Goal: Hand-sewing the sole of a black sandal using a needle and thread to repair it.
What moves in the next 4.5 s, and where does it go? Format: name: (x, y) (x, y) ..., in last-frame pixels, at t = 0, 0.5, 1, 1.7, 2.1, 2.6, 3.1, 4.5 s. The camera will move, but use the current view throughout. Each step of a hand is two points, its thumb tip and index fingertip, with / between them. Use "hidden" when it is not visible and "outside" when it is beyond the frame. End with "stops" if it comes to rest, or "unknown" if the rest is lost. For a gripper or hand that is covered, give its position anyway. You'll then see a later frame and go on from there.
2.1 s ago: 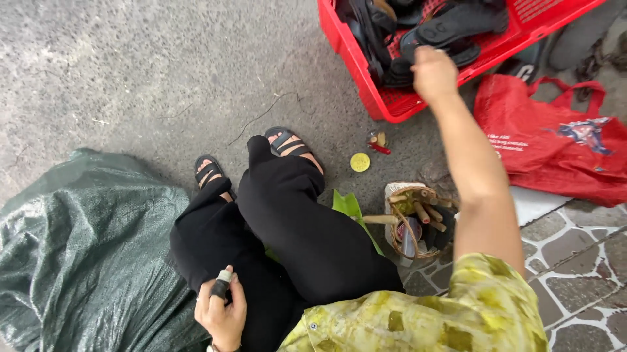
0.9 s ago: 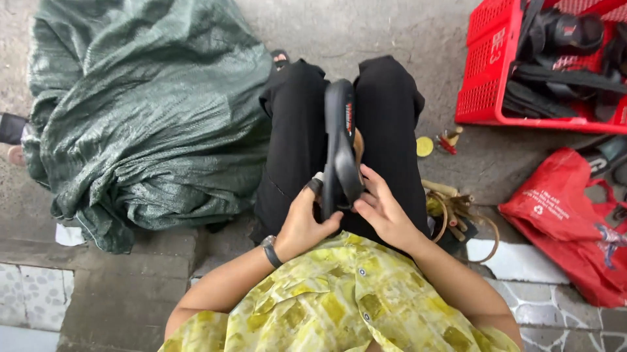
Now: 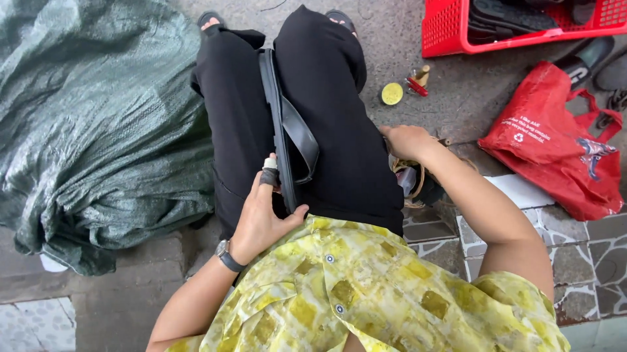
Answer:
black flip-flop sandal: (284, 132) (279, 129) (276, 145) (270, 133) (269, 134) (267, 131) (277, 135) (263, 128)
wooden-handled sewing awl: hidden (431, 140) (338, 175) (309, 149) (304, 148) (300, 143) (319, 143) hidden
left hand: (304, 207)/(271, 151) (303, 216)/(268, 162) (298, 229)/(262, 171) (271, 167)/(250, 129) (263, 170)/(249, 131) (266, 173)/(251, 130) (286, 182)/(262, 129) (178, 244)/(216, 185)
right hand: (391, 142)/(381, 127) (434, 148)/(427, 125) (331, 181)/(322, 157) (315, 161)/(301, 141) (309, 162)/(292, 139) (294, 152)/(267, 138) (321, 153)/(299, 145) (261, 207)/(253, 171)

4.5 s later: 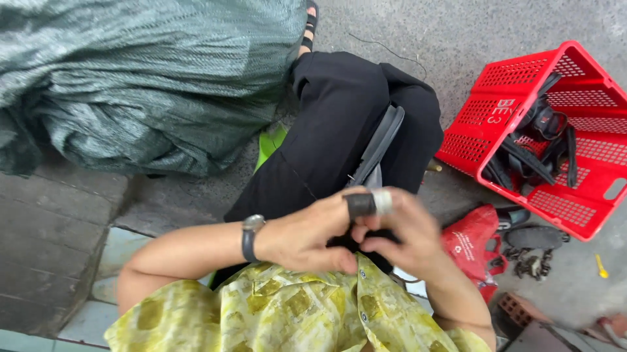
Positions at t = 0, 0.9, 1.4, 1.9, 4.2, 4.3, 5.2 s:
wooden-handled sewing awl: hidden (389, 193) (387, 200) (527, 243) hidden hidden (562, 253)
thin dark sewing thread: hidden hidden (354, 183) (323, 181) hidden (389, 188) (367, 162)
left hand: (360, 271)/(384, 223) (339, 181)/(342, 154) (347, 185)/(348, 165) (290, 183)/(270, 178) (194, 106)/(178, 120) (195, 95)/(174, 97) (250, 139)/(245, 85)
right hand: (355, 239)/(371, 208) (384, 201)/(384, 178) (383, 207)/(374, 200) (515, 238)/(510, 225) unknown

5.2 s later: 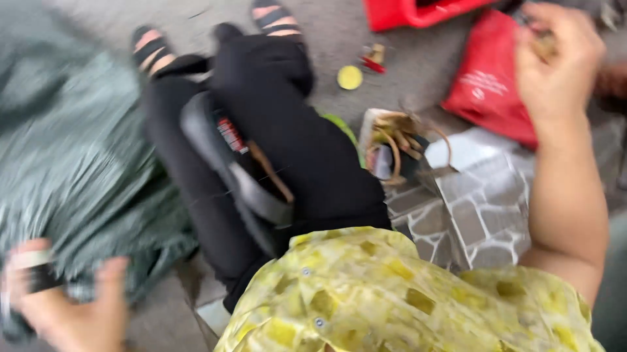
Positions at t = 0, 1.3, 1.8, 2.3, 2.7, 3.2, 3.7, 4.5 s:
black flip-flop sandal: (237, 171) (229, 171) (229, 172) (242, 172) (228, 182) (217, 183) (241, 166) (241, 166)
wooden-handled sewing awl: (542, 41) (271, 175) (262, 176) (281, 170) hidden hidden hidden (290, 185)
thin dark sewing thread: (196, 198) (228, 190) hidden hidden hidden hidden (230, 196) (179, 218)
left hand: (115, 256)/(39, 251) (218, 203)/(204, 168) (217, 206)/(203, 170) (249, 210)/(231, 182) (240, 218)/(214, 190) (223, 229)/(214, 222) (228, 209)/(208, 171) (242, 215)/(256, 212)
right hand: (528, 35)/(527, 11) (267, 179)/(235, 171) (262, 179)/(224, 181) (283, 172)/(256, 170) (274, 172)/(258, 170) (273, 173)/(259, 172) (271, 176)/(259, 173) (298, 184)/(291, 192)

